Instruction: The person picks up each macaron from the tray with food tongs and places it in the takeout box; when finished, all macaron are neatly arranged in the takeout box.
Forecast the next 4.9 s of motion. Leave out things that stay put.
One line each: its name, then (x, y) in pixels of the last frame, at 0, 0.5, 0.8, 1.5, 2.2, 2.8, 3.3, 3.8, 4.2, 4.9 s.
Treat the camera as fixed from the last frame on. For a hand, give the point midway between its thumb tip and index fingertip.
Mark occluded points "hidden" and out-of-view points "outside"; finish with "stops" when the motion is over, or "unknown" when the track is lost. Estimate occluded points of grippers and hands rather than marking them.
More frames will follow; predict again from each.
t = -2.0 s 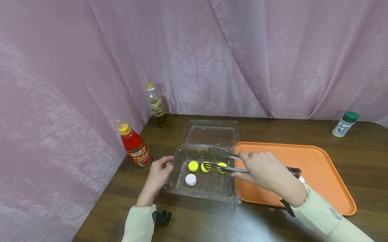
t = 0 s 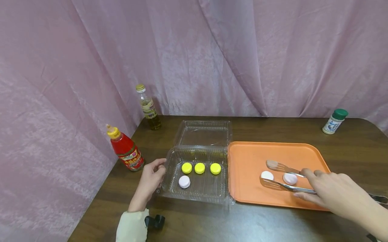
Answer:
metal food tongs: (318, 187) (318, 187) (318, 187) (316, 183) (311, 178) (296, 174) (283, 173) (267, 172) (256, 172) (240, 170)
pale pink macaron: (267, 177) (267, 177) (267, 177) (264, 176) (259, 171) (243, 167) (230, 167) (218, 168) (210, 170) (201, 171)
right hand: (296, 187) (296, 187) (296, 187) (296, 186) (292, 181) (275, 176) (263, 174) (250, 175) (240, 176) (228, 175)

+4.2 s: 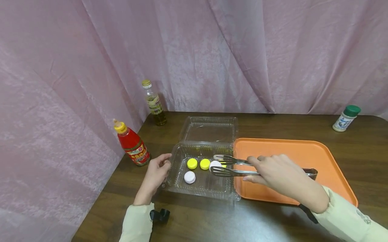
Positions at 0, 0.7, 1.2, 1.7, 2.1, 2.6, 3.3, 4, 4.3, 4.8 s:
metal food tongs: (262, 169) (245, 167) (240, 169) (239, 169) (243, 171) (263, 174) (297, 176) (327, 187) (339, 190) (354, 198)
pale pink macaron: (215, 167) (206, 167) (203, 175) stops
right hand: (245, 173) (234, 172) (229, 176) (227, 177) (231, 177) (247, 178) (276, 178) (303, 180) (311, 183) (328, 190)

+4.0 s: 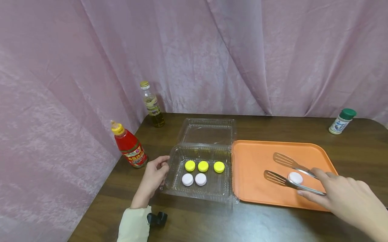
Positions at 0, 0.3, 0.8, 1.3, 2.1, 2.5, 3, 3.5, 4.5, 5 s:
metal food tongs: (324, 189) (336, 192) (351, 200) (350, 202) (346, 196) (339, 191) (324, 186) (290, 178) (253, 170) (250, 173)
pale pink macaron: (295, 178) (295, 178) (295, 178) (295, 178) (289, 173) (281, 168) (262, 166) (234, 166) (214, 177) (215, 180)
right hand: (301, 182) (309, 185) (325, 192) (326, 194) (319, 187) (315, 188) (298, 182) (267, 177) (240, 179) (239, 179)

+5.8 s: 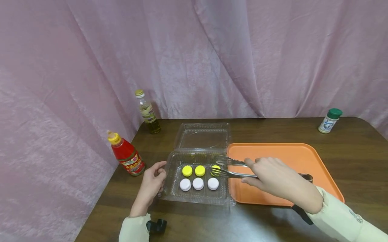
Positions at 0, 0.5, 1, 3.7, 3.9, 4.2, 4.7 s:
metal food tongs: (261, 173) (281, 173) (313, 174) (366, 183) stops
right hand: (244, 176) (264, 169) (297, 166) (352, 169) (349, 160) (331, 153) (291, 145)

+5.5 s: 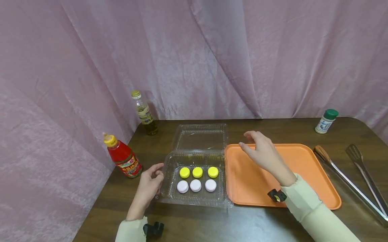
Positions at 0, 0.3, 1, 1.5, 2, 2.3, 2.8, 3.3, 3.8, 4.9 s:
left hand: (162, 169) (162, 169) (162, 169) (162, 169) (163, 169) (163, 169) (162, 169) (162, 175) (158, 174) (155, 189)
right hand: (240, 139) (228, 142) (222, 144) (226, 141) (227, 142) (227, 143) (227, 143) (227, 157) (230, 172) (228, 204)

